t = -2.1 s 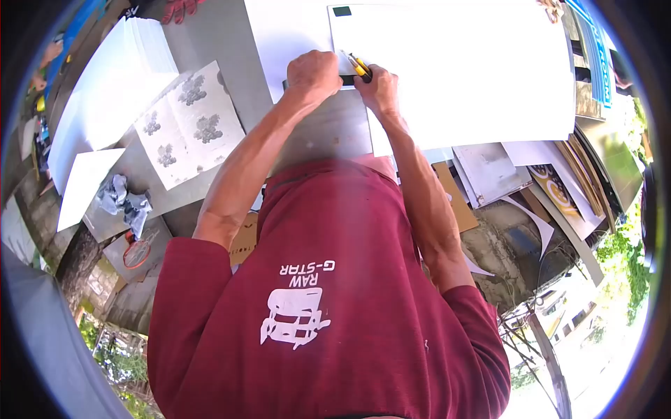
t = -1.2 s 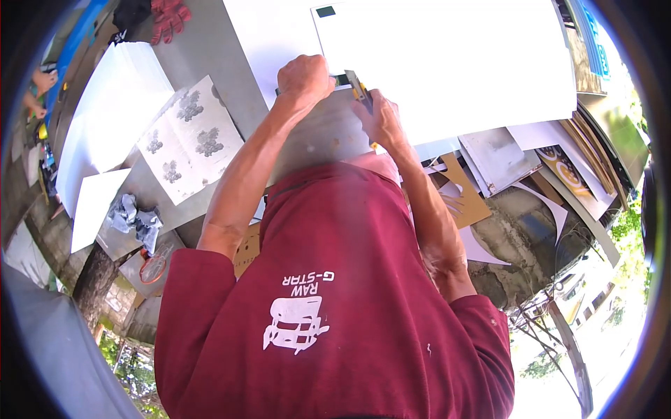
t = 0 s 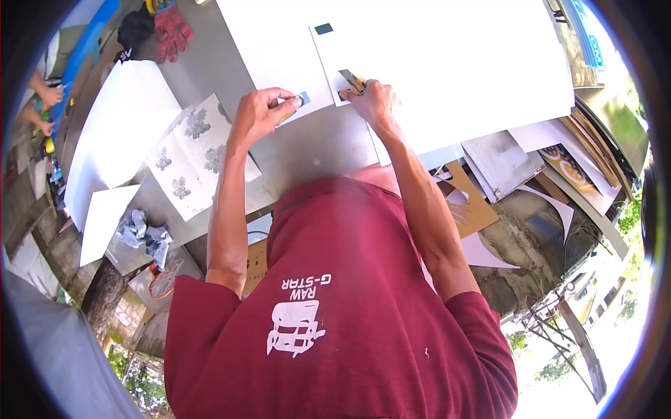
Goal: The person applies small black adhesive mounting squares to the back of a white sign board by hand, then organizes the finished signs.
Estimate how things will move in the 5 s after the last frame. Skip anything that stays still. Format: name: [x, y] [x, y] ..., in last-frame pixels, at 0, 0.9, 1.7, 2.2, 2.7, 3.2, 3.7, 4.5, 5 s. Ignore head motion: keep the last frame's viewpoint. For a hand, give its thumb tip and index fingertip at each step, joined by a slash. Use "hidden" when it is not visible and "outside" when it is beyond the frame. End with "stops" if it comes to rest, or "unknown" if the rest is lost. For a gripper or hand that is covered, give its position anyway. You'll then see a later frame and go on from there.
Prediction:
roll of dark green mounting tape: [275, 108] [377, 68] [396, 21] [396, 21] [400, 20] [399, 21] [400, 21] [399, 21] [381, 6]
yellow and black utility knife: [358, 85] [442, 69] [454, 18] [442, 13] [438, 14] [441, 13] [448, 32] [448, 46] [471, 46]
left hand: [299, 101]/[294, 101] [400, 69]/[393, 65] [427, 17]/[413, 17] [414, 14]/[406, 13] [418, 14]/[408, 13] [418, 15]/[408, 15] [420, 15]/[410, 14] [419, 14]/[409, 13] [412, 1]/outside
right hand: [342, 93]/[365, 95] [423, 68]/[416, 70] [441, 15]/[444, 21] [434, 14]/[439, 16] [432, 16]/[436, 14] [428, 17]/[445, 16] [444, 27]/[449, 35] [449, 44]/[451, 50] [457, 37]/[461, 48]

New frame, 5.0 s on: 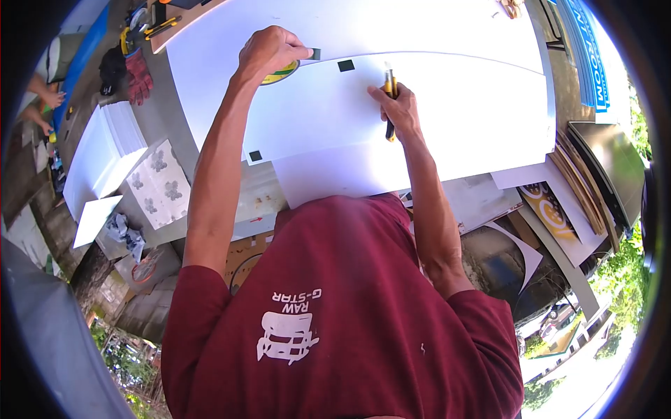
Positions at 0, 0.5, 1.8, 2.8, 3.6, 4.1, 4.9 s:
roll of dark green mounting tape: [277, 69] [315, 117] [319, 144] [322, 143] [322, 142] [322, 143] [276, 160]
yellow and black utility knife: [391, 94] [384, 115] [376, 125] [372, 120] [370, 153] [365, 152] [374, 119]
left hand: [310, 56]/[298, 51] [342, 114]/[332, 109] [341, 139]/[334, 136] [341, 140]/[334, 137] [343, 138]/[335, 137] [344, 138]/[336, 136] [308, 157]/[304, 147]
right hand: [369, 87]/[380, 97] [360, 110]/[360, 110] [367, 132]/[374, 130] [360, 133]/[374, 127] [363, 157]/[376, 157] [361, 160]/[372, 159] [354, 131]/[377, 128]

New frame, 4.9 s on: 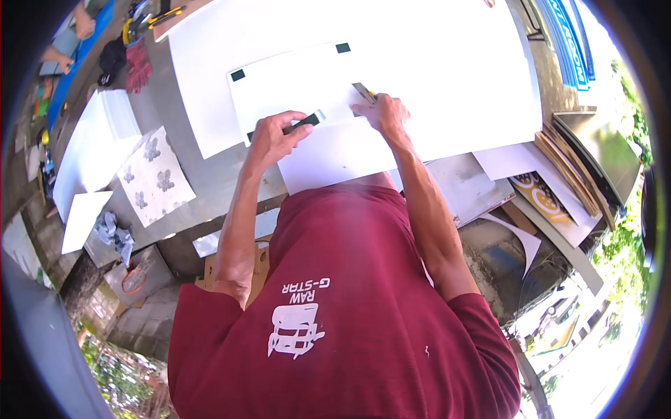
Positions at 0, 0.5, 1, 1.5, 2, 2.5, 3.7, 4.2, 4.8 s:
roll of dark green mounting tape: [277, 131] [362, 97] [430, 62] [422, 47] [420, 46] [420, 47] [422, 45] [413, 40] [426, 95]
yellow and black utility knife: [370, 97] [427, 89] [480, 67] [463, 47] [457, 43] [453, 43] [455, 54] [468, 61] [478, 84]
left hand: [310, 125]/[305, 119] [388, 97]/[380, 92] [457, 64]/[442, 63] [444, 44]/[436, 45] [436, 43]/[429, 42] [435, 42]/[428, 42] [434, 42]/[430, 42] [433, 38]/[421, 36] [447, 94]/[438, 92]
right hand: [351, 109]/[374, 108] [407, 87]/[402, 86] [465, 62]/[464, 66] [454, 47]/[457, 53] [450, 47]/[456, 52] [447, 48]/[454, 53] [454, 56]/[458, 60] [460, 60]/[465, 69] [467, 74]/[457, 81]

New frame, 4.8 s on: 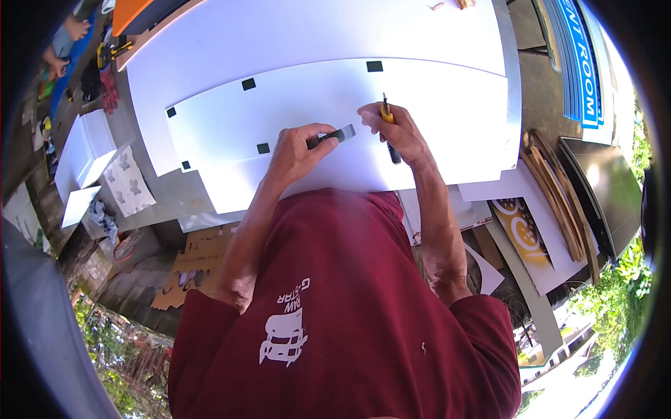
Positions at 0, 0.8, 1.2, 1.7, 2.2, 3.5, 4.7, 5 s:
roll of dark green mounting tape: [308, 144] [339, 144] [334, 141] [335, 143] [335, 145] [336, 143] [291, 152] [364, 122]
yellow and black utility knife: [388, 123] [411, 147] [402, 134] [396, 133] [394, 133] [385, 153] [407, 139] [452, 137]
left hand: [335, 141]/[331, 135] [365, 145]/[358, 137] [359, 140]/[351, 136] [355, 140]/[350, 139] [354, 141]/[349, 140] [357, 139]/[350, 137] [316, 142]/[311, 141] [395, 122]/[387, 118]
right hand: [365, 114]/[364, 118] [395, 144]/[398, 146] [390, 135]/[396, 138] [388, 135]/[395, 132] [384, 140]/[395, 135] [375, 154]/[388, 157] [384, 135]/[399, 143] [434, 127]/[427, 119]

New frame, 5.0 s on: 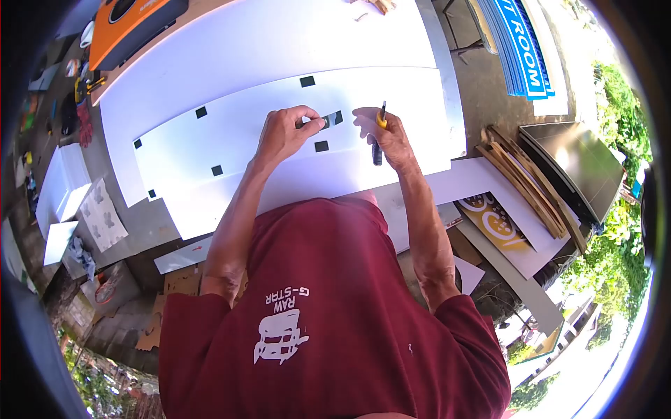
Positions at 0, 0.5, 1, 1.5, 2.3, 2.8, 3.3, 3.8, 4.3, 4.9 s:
roll of dark green mounting tape: [296, 128] [381, 98] [401, 77] [401, 77] [403, 74] [403, 73] [404, 73] [403, 73] stops
yellow and black utility knife: [381, 127] [436, 101] [451, 83] [448, 79] [445, 80] [445, 79] [444, 78] [446, 92] [438, 87] [460, 90]
left hand: [322, 122]/[317, 122] [405, 99]/[392, 98] [425, 75]/[418, 75] [421, 73]/[414, 74] [421, 72]/[413, 72] [420, 72]/[411, 71] [422, 73]/[413, 72] [420, 72]/[412, 71] [420, 71]/[412, 73] [416, 67]/[408, 67]
right hand: [359, 119]/[355, 116] [422, 97]/[422, 100] [439, 77]/[439, 81] [437, 76]/[440, 80] [436, 75]/[439, 81] [432, 75]/[439, 81] [431, 74]/[446, 78] [439, 88]/[447, 89] [434, 90]/[442, 89] [450, 85]/[455, 91]

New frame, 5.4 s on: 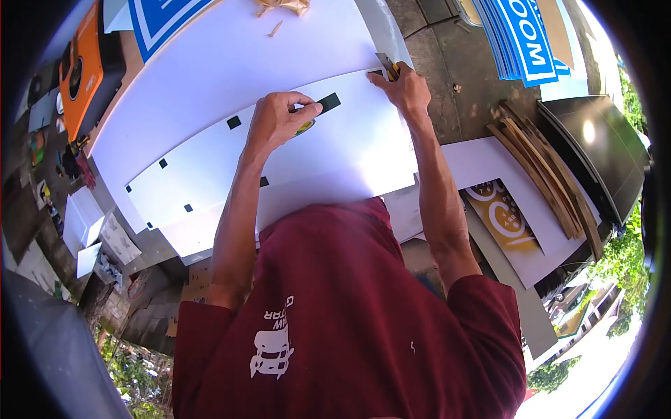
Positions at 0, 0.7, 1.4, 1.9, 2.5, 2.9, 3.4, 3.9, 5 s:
roll of dark green mounting tape: [295, 119] [316, 183] [347, 155] [346, 155] [346, 157] [347, 158] [346, 156] [345, 152] [346, 148]
yellow and black utility knife: [392, 71] [381, 196] [416, 154] [412, 142] [409, 138] [407, 137] [406, 142] [418, 141] [404, 176]
left hand: [319, 108]/[312, 109] [343, 183]/[339, 177] [366, 162]/[361, 152] [364, 157]/[360, 150] [363, 160]/[359, 149] [364, 158]/[359, 149] [364, 157]/[359, 147] [364, 154]/[359, 142] [361, 142]/[356, 142]
right hand: [370, 78]/[394, 78] [361, 188]/[365, 188] [400, 150]/[404, 152] [395, 147]/[404, 145] [394, 146]/[401, 142] [392, 146]/[403, 143] [386, 155]/[405, 142] [401, 133]/[412, 145] [394, 172]/[406, 173]

